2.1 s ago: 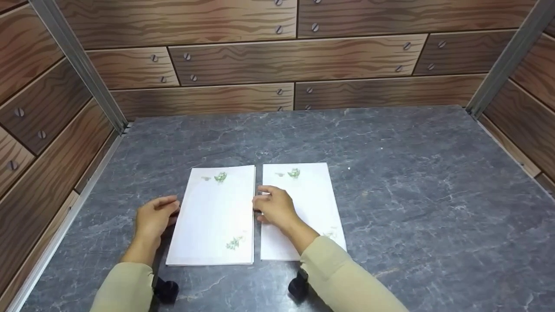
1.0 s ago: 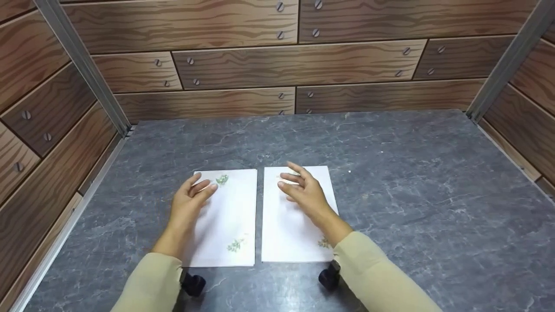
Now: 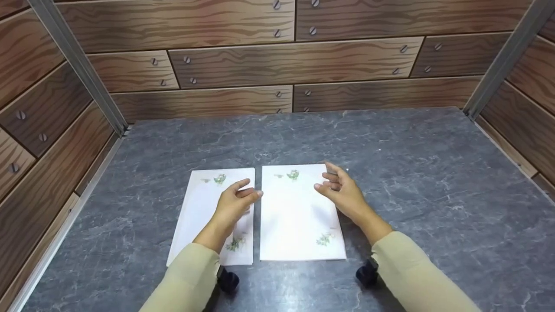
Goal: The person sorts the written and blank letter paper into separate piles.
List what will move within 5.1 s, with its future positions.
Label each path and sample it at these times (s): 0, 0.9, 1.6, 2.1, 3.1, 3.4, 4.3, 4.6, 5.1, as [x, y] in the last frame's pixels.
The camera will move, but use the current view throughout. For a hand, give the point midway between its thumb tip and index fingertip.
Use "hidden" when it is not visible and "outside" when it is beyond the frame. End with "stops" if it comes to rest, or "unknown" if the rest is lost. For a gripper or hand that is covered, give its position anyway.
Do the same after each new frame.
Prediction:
blank floral letter paper: [299, 211] [299, 211] [299, 211] [299, 210] [293, 206] [284, 204] [251, 205] [239, 208] [224, 210]
left hand: [264, 189] [269, 192] [269, 192] [269, 194] [265, 199] [256, 197] [225, 198] [213, 202] [199, 203]
right hand: [327, 177] [343, 188] [344, 188] [342, 191] [333, 193] [324, 192] [295, 194] [284, 196] [271, 198]

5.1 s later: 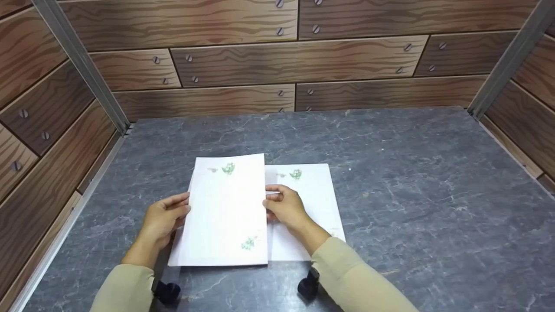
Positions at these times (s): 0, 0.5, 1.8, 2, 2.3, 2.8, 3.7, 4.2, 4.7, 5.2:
blank floral letter paper: [225, 209] [221, 209] [218, 216] stops
left hand: [201, 202] [195, 203] [190, 204] [190, 205] [190, 201] [193, 193] [235, 188] [259, 191] [272, 195] [275, 196]
right hand: [272, 198] [265, 199] [268, 197] [269, 196] [270, 194] [270, 184] [301, 179] [324, 181] [335, 188] [338, 192]

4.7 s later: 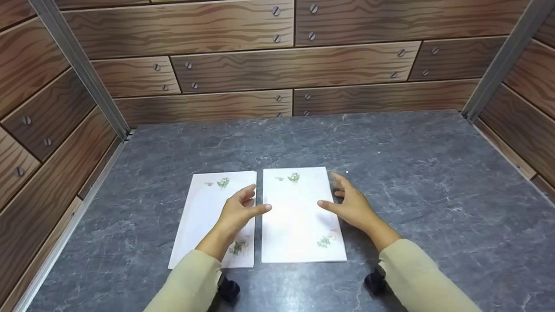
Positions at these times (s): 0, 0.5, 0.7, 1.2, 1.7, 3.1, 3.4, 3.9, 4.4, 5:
blank floral letter paper: [299, 213] [299, 213] [299, 213] [299, 213] [299, 212] [289, 206] [276, 204] [255, 207] [237, 211] [224, 213]
left hand: [271, 198] [274, 199] [273, 199] [273, 199] [271, 198] [261, 197] [249, 196] [229, 199] [212, 203] [199, 203]
right hand: [333, 190] [336, 195] [338, 196] [339, 196] [338, 195] [329, 193] [318, 192] [298, 195] [281, 198] [269, 200]

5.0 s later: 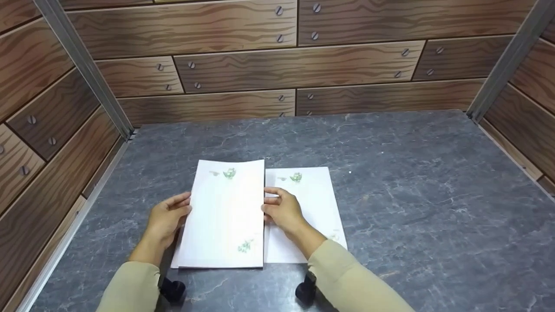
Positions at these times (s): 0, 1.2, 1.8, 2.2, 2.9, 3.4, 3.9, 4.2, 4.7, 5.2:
left hand: [202, 202] [195, 206] [193, 207] [194, 200] [211, 187] [237, 189] [256, 189] [266, 190] [275, 196] [283, 210]
right hand: [271, 200] [266, 202] [268, 203] [268, 195] [278, 183] [300, 180] [319, 180] [328, 183] [337, 188] [339, 197]

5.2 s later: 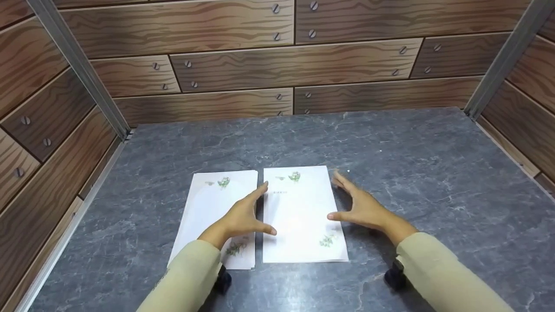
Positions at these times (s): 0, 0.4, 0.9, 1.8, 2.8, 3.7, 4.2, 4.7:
written floral letter paper: [301, 212] [301, 212] [301, 212] [301, 212] [300, 213] [301, 212] [302, 210] [307, 203]
left hand: [281, 210] [281, 215] [280, 219] [280, 219] [279, 216] [275, 204] [277, 202] [281, 196]
right hand: [337, 196] [335, 204] [335, 209] [333, 210] [334, 209] [339, 199] [340, 194] [345, 189]

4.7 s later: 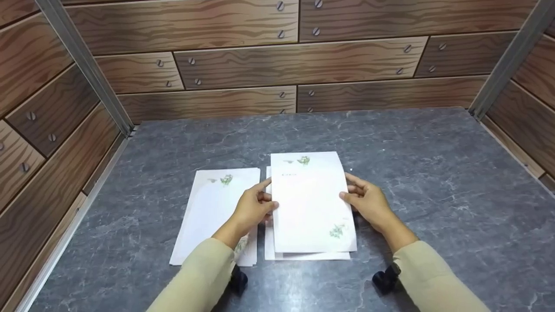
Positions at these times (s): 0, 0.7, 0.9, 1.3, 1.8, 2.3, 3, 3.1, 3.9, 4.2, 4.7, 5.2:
written floral letter paper: [310, 201] [339, 195] [347, 195] [361, 198] [377, 203] [389, 207] stops
left hand: [283, 194] [308, 191] [317, 190] [330, 192] [345, 195] [355, 198] [356, 202] [355, 203] [356, 200] [359, 196] [351, 187] [324, 183]
right hand: [348, 187] [374, 180] [382, 181] [396, 182] [411, 188] [421, 192] [422, 194] [423, 194] [432, 191] [436, 186] [433, 179] [420, 174]

